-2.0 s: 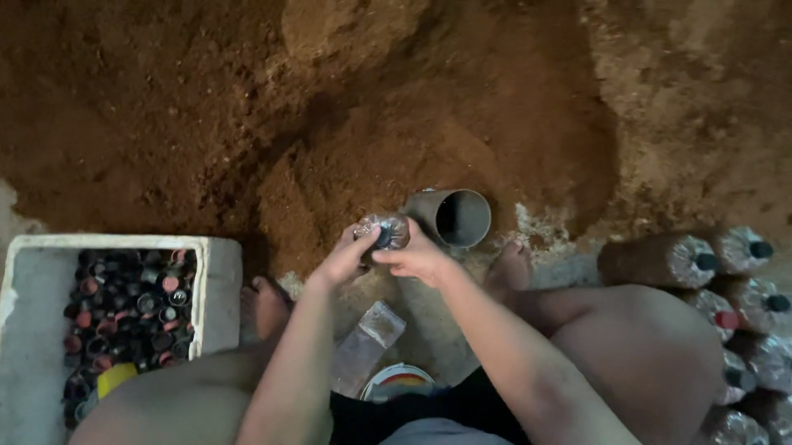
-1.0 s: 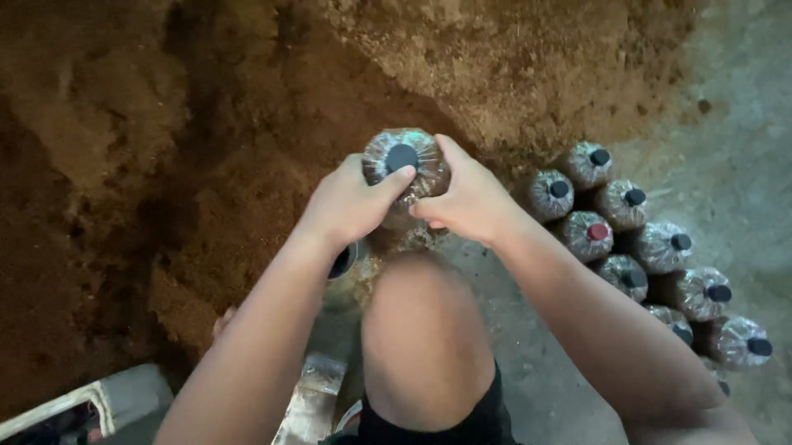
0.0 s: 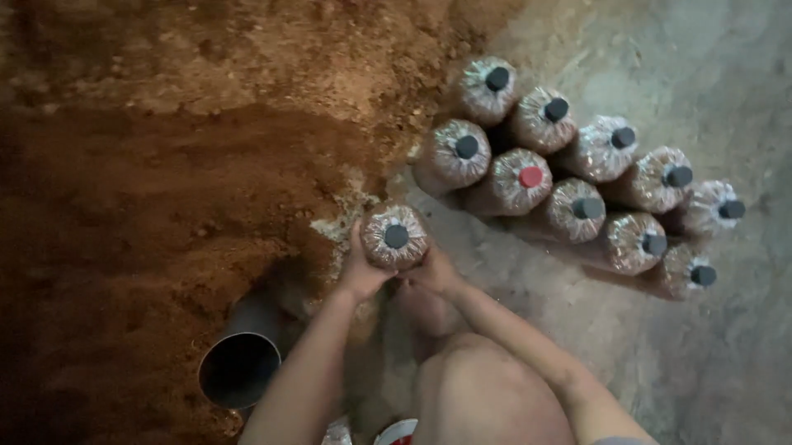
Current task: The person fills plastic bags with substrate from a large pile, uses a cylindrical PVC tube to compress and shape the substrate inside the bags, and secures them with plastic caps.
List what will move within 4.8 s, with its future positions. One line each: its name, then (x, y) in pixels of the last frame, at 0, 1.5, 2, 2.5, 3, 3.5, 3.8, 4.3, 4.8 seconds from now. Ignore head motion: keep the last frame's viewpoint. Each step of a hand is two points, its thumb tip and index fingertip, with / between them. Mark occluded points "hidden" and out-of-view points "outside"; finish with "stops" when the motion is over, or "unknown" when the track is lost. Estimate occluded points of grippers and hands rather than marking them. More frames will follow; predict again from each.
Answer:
filled substrate bag with black cap: (395, 239) (430, 214) (420, 216) stops
gray PVC tube: (247, 352) (247, 352) (247, 352) (247, 352) (247, 352) (231, 358) (223, 346) (368, 336) (312, 280)
left hand: (405, 264)/(364, 212) (391, 219)/(386, 206) (401, 235)/(396, 231) (253, 323)/(262, 310) (168, 404)/(195, 382) (228, 409)/(180, 368) (223, 381)/(194, 351) (349, 335)/(330, 320) (300, 276)/(294, 278)
right hand: (388, 273)/(404, 242) (429, 242)/(450, 229) (425, 251)/(442, 244) (325, 266)/(360, 272) (186, 324)/(202, 300) (254, 383)/(235, 318) (226, 398)/(235, 295) (335, 345)/(369, 289) (292, 284)/(315, 236)

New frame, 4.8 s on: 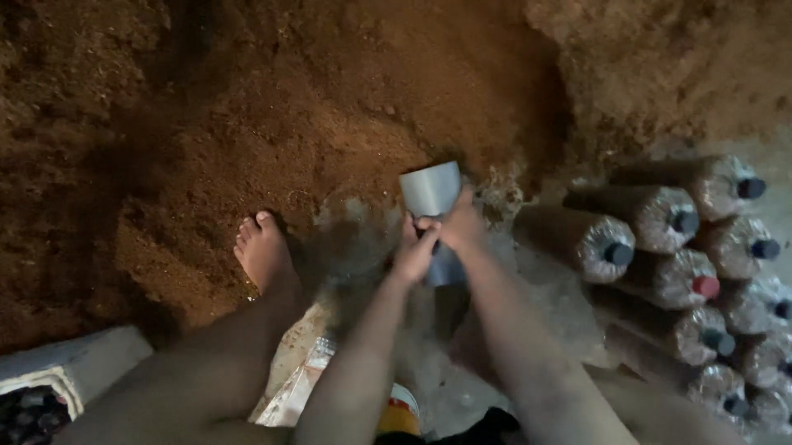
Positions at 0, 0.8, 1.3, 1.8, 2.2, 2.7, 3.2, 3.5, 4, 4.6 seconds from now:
gray PVC tube: (437, 222) (372, 131) (365, 119) (329, 146) (288, 140) (308, 138) (430, 281) (447, 280) (484, 180) (495, 121)
left hand: (445, 215)/(415, 208) (357, 155)/(354, 151) (307, 180)/(326, 165) (282, 220)/(317, 205) (263, 193)/(291, 172) (262, 186)/(296, 166) (439, 276)/(418, 263) (459, 276)/(428, 264) (514, 162)/(465, 153) (509, 114)/(453, 108)
right hand: (424, 214)/(465, 188) (362, 151)/(381, 73) (334, 161)/(323, 79) (285, 172)/(256, 155) (228, 188)/(211, 174) (257, 176)/(222, 151) (413, 272)/(457, 245) (436, 275)/(484, 257) (483, 170)/(522, 155) (484, 119)/(516, 79)

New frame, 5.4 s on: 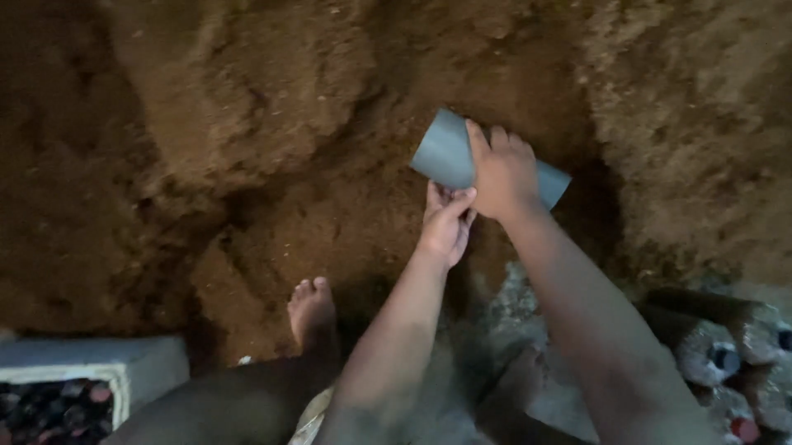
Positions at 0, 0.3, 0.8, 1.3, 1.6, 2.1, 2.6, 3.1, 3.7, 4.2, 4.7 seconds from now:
gray PVC tube: (489, 164) (459, 169) (400, 189) (373, 184) (382, 168) (437, 227) (476, 331) (498, 249) (492, 216) (407, 191) (358, 196)
left hand: (479, 190)/(443, 170) (445, 192)/(409, 182) (368, 210)/(381, 201) (322, 223)/(351, 200) (333, 222)/(363, 193) (387, 226)/(378, 231) (491, 322)/(454, 301) (534, 237)/(484, 242) (499, 201)/(446, 213) (360, 206)/(383, 190) (311, 225)/(349, 206)
right hand: (462, 185)/(472, 121) (428, 190)/(434, 122) (363, 211)/(341, 173) (316, 217)/(294, 196) (324, 219)/(291, 199) (415, 257)/(413, 186) (482, 317)/(512, 309) (497, 238)/(514, 216) (477, 214)/(487, 175) (365, 210)/(348, 157) (302, 241)/(270, 198)

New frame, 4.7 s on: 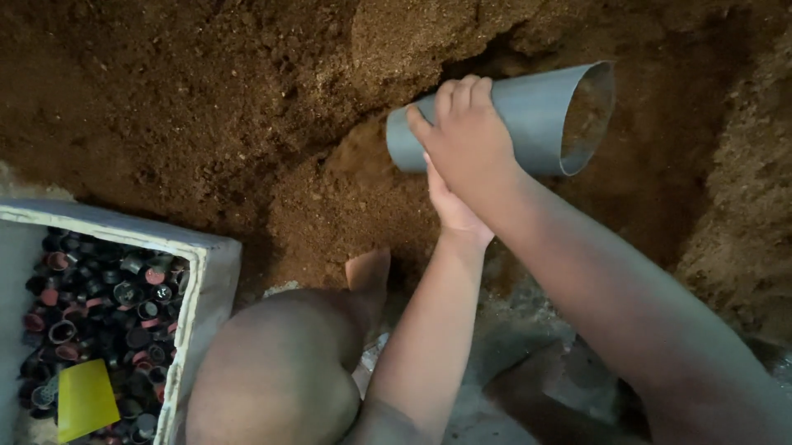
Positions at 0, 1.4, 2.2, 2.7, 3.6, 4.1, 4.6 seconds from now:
gray PVC tube: (501, 124) (541, 221) (593, 279) (663, 228) (659, 133) (564, 101) (532, 92)
left hand: (440, 142)/(483, 134) (570, 203)/(519, 193) (627, 285)/(578, 248) (702, 228)/(650, 192) (654, 116)/(576, 117) (472, 131)/(501, 112) (423, 136)/(459, 118)
right hand: (427, 155)/(411, 104) (528, 213)/(583, 170) (610, 266)/(639, 280) (671, 228)/(705, 231) (630, 128)/(657, 77) (476, 129)/(462, 80) (450, 139)/(413, 98)

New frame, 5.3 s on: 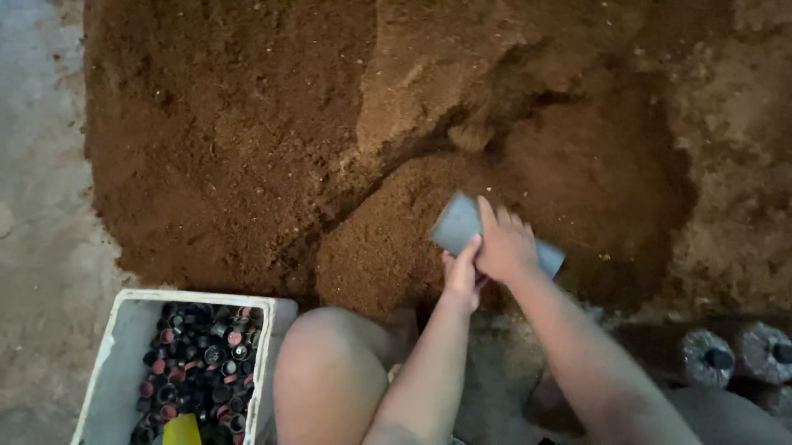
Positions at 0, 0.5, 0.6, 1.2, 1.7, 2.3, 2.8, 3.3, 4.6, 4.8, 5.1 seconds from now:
gray PVC tube: (495, 242) (482, 288) (483, 292) (482, 300) (488, 309) (502, 338) stops
stack of flat plastic bags: (424, 396) (424, 396) (424, 396) (424, 396) (424, 396) (424, 396) (424, 396) (417, 397) (413, 365) (413, 362) (418, 366)
left hand: (483, 226)/(454, 241) (462, 310)/(455, 287) (462, 309)/(453, 286) (475, 332)/(466, 308) (471, 328)/(458, 306) (429, 337)/(425, 329) (415, 380)/(419, 359) (424, 390)/(411, 387) (355, 319)/(341, 321) (361, 318)/(342, 319) (432, 369)/(425, 348)
right hand: (480, 250)/(482, 198) (492, 320)/(517, 281) (504, 323)/(512, 284) (499, 306)/(505, 286) (511, 319)/(514, 293) (506, 314)/(526, 286) (459, 326)/(457, 316) (441, 408)/(430, 362) (436, 361)/(425, 358) (437, 365)/(428, 366) (430, 362)/(427, 362)

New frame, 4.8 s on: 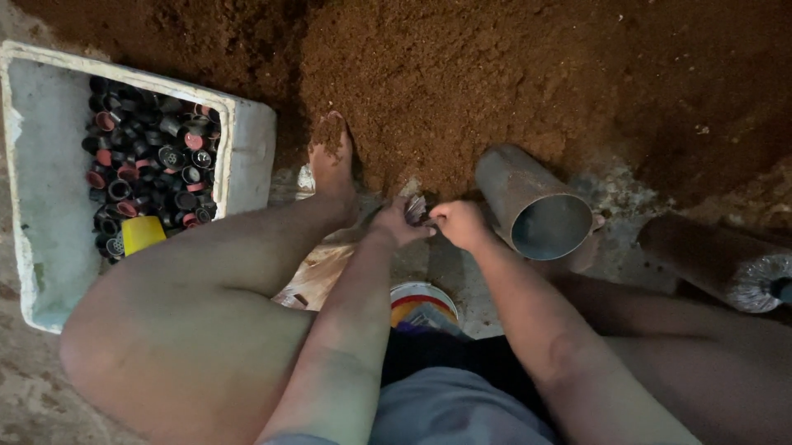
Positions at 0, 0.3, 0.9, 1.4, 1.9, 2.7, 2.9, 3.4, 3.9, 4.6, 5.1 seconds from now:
empty clear plastic bag: hidden hidden hidden (425, 200) (475, 163) (534, 99) (526, 97) (533, 142) (545, 121) (570, 123) (581, 136)
stack of flat plastic bags: (415, 213) (420, 217) (416, 216) (411, 207) (355, 254) (418, 244) (418, 244) hidden hidden hidden hidden
left hand: (359, 149)/(336, 145) (435, 223)/(432, 197) (428, 215)/(418, 209) (425, 213)/(416, 208) (412, 222)/(408, 225) (506, 90)/(487, 96) (543, 59)/(523, 43) (546, 182)/(526, 140) (587, 167)/(540, 117) (521, 165)/(516, 126) (587, 162)/(518, 114)
right hand: (442, 219)/(431, 217) (434, 214)/(430, 213) (431, 202)/(427, 201) (438, 187)/(433, 188) (557, 96)/(553, 86) (593, 85)/(575, 60) (521, 118)/(516, 115) (575, 112)/(545, 132) (588, 172)/(597, 127) (635, 150)/(618, 153) (621, 141)/(606, 144)

